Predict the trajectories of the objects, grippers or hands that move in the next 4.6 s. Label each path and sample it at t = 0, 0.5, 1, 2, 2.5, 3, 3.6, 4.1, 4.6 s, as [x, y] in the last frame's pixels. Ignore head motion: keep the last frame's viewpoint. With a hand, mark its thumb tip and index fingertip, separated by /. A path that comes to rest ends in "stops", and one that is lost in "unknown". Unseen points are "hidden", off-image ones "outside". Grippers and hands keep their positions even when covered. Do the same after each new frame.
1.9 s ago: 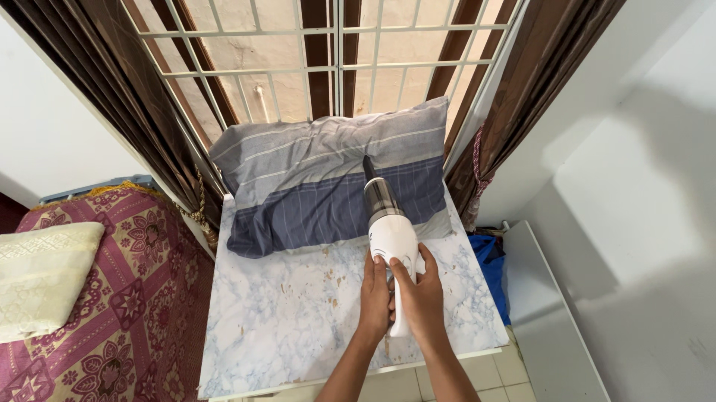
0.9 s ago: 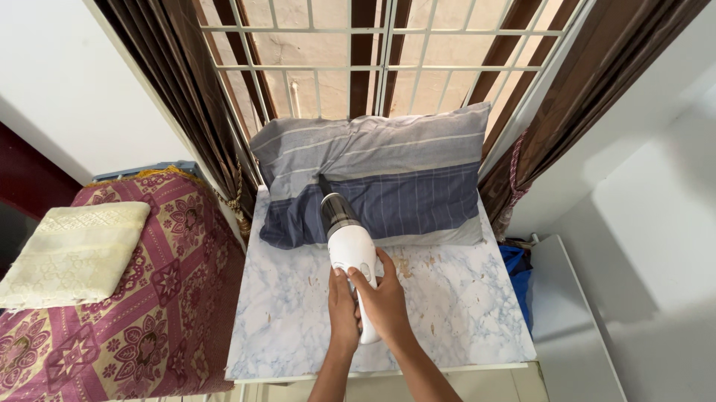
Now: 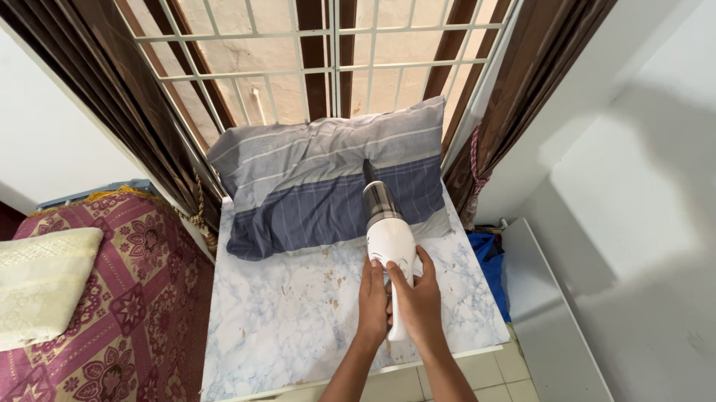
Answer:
white handheld vacuum: [388, 234] [334, 236] [323, 238] [382, 225] [320, 229] [336, 228] [388, 229] [334, 240] [335, 241]
left hand: [373, 262]/[378, 249] [318, 267]/[339, 260] [310, 269]/[324, 257] [365, 254]/[377, 245] [306, 261]/[324, 250] [323, 260]/[329, 246] [373, 258]/[375, 247] [322, 273]/[330, 260] [323, 274]/[327, 259]
right hand: [390, 264]/[416, 248] [331, 268]/[362, 245] [326, 269]/[352, 247] [382, 256]/[409, 240] [321, 260]/[349, 239] [339, 259]/[364, 237] [391, 261]/[416, 245] [335, 272]/[361, 250] [338, 274]/[364, 252]

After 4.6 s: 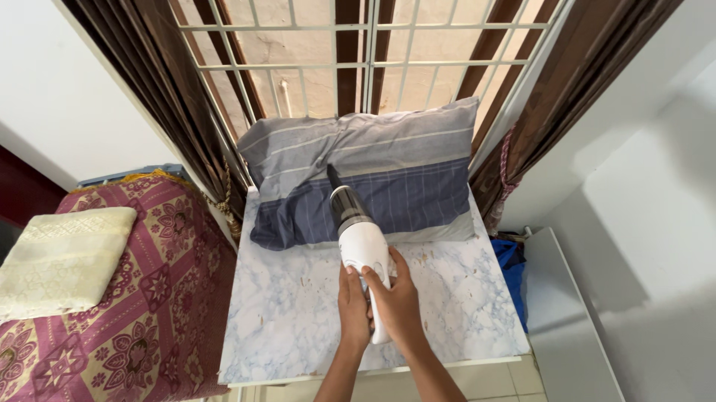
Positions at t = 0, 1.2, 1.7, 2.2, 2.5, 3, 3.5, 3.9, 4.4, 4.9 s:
white handheld vacuum: [361, 237] [349, 242] [366, 238] [420, 240] [390, 237] [342, 239] [399, 225] [402, 229] [352, 233] [360, 237]
left hand: [348, 268]/[351, 254] [335, 272]/[345, 259] [353, 271]/[356, 256] [403, 267]/[401, 253] [375, 267]/[380, 256] [328, 270]/[338, 257] [383, 254]/[385, 242] [384, 257]/[391, 246] [337, 265]/[349, 253] [348, 269]/[350, 253]
right hand: [363, 270]/[389, 250] [352, 273]/[376, 252] [371, 272]/[397, 254] [423, 273]/[449, 261] [393, 272]/[418, 254] [344, 271]/[369, 252] [403, 259]/[427, 243] [403, 262]/[429, 246] [353, 266]/[381, 246] [364, 270]/[390, 251]

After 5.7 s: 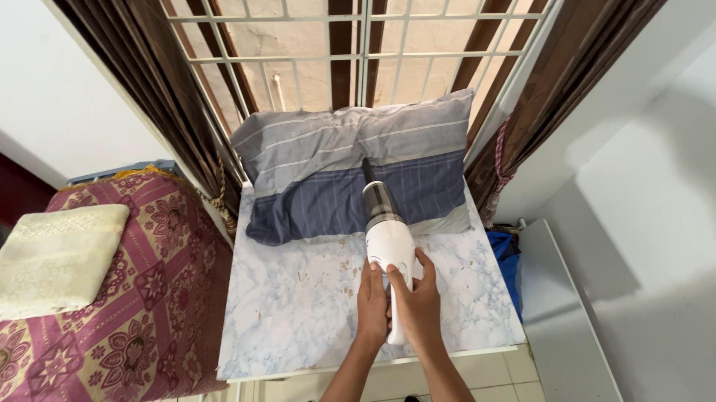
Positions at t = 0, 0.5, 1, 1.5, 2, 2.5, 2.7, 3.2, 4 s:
white handheld vacuum: [388, 236] [353, 245] [407, 240] [390, 239] [347, 243] [411, 239] [410, 241] [349, 248] [412, 248]
left hand: [372, 265]/[377, 253] [341, 275]/[347, 261] [393, 267]/[394, 253] [375, 269]/[382, 256] [334, 273]/[338, 261] [396, 267]/[395, 254] [393, 268]/[394, 254] [336, 279]/[345, 266] [397, 276]/[396, 259]
right hand: [391, 268]/[416, 252] [358, 277]/[384, 257] [412, 273]/[437, 257] [393, 272]/[418, 255] [352, 273]/[376, 255] [416, 272]/[440, 257] [411, 274]/[437, 259] [353, 280]/[379, 260] [416, 280]/[442, 266]

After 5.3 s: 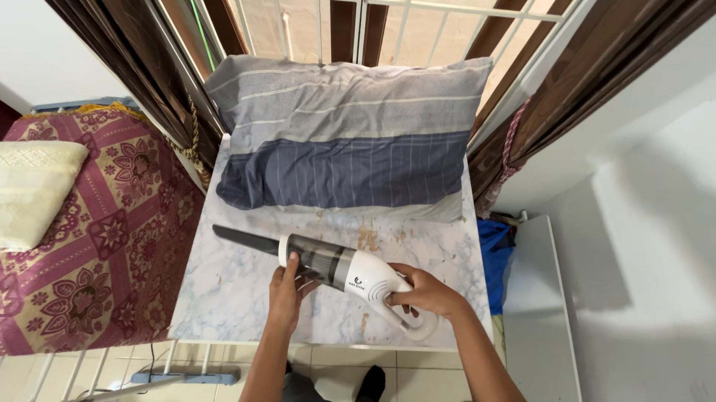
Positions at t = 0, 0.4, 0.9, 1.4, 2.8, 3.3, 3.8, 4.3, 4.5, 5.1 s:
white handheld vacuum: [345, 269] [331, 241] [332, 231] [336, 233] [334, 226] stops
grey and navy striped pillow: [347, 136] [347, 136] [347, 136] [347, 136] [343, 129] [334, 125] [335, 135] [335, 139] [334, 144] [339, 150]
left hand: [293, 256]/[303, 262] [292, 233]/[291, 249] [300, 225]/[306, 246] [302, 229]/[307, 248] [204, 97]/[209, 100] [215, 62]/[193, 62] [252, 68]/[245, 52] [235, 47]/[233, 51] [231, 50]/[231, 57] [233, 71]/[235, 80]
right hand: [388, 301]/[385, 268] [367, 251]/[371, 240] [369, 239]/[371, 228] [373, 244]/[375, 227] [252, 41]/[261, 46] [277, 61]/[287, 54] [414, 66]/[414, 56] [455, 71]/[462, 65] [452, 77]/[458, 77] [474, 74]/[472, 90]

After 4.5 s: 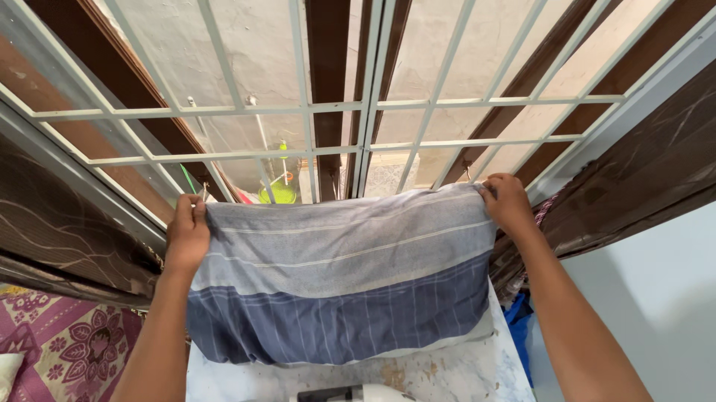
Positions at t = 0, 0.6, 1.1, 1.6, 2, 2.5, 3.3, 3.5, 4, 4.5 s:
grey and navy striped pillow: [345, 279] [351, 282] [346, 274] [348, 271] [351, 273] [355, 269] [364, 259] [360, 262] [358, 256] [373, 257]
left hand: [201, 200]/[200, 203] [204, 211]/[208, 217] [217, 209]/[216, 209] [275, 212]/[269, 199] [276, 218]/[277, 221] [191, 268]/[188, 260] [219, 293]/[218, 289] [214, 279]/[213, 274] [201, 239]/[222, 227] [217, 262]/[222, 251]
right hand: [481, 186]/[486, 183] [507, 181]/[505, 196] [496, 176]/[503, 187] [441, 193]/[451, 192] [443, 199]/[460, 199] [502, 208]/[514, 201] [194, 212]/[208, 209] [196, 208]/[215, 211] [183, 219]/[196, 203] [197, 241]/[227, 232]

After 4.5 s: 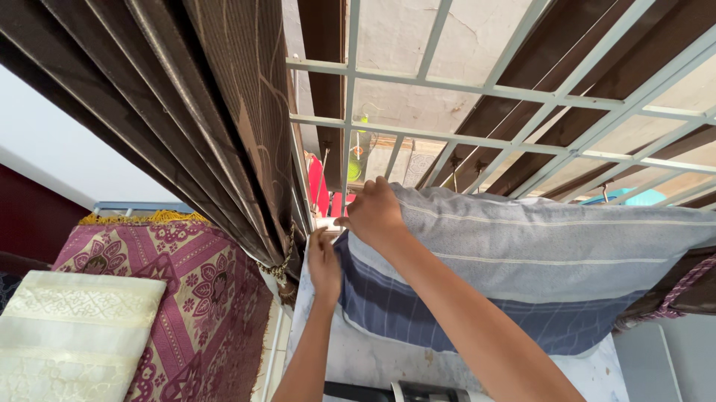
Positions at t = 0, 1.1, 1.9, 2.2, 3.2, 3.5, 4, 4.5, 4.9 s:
grey and navy striped pillow: [498, 274] [504, 276] [478, 269] [461, 263] [503, 283] [492, 282] [487, 283] [464, 273] [466, 268]
left hand: [328, 243]/[331, 232] [342, 247]/[353, 252] [355, 325]/[344, 289] [339, 319]/[339, 309] [401, 257]/[391, 236] [414, 210]/[404, 193] [377, 194]/[361, 198] [343, 277]/[321, 288] [361, 312]/[352, 314]
right hand: [338, 224]/[363, 219] [349, 192]/[376, 207] [599, 350]/[619, 332] [590, 345]/[590, 339] [652, 275]/[662, 254] [627, 233]/[631, 226] [673, 219]/[665, 228] [643, 301]/[630, 300] [601, 327]/[603, 334]

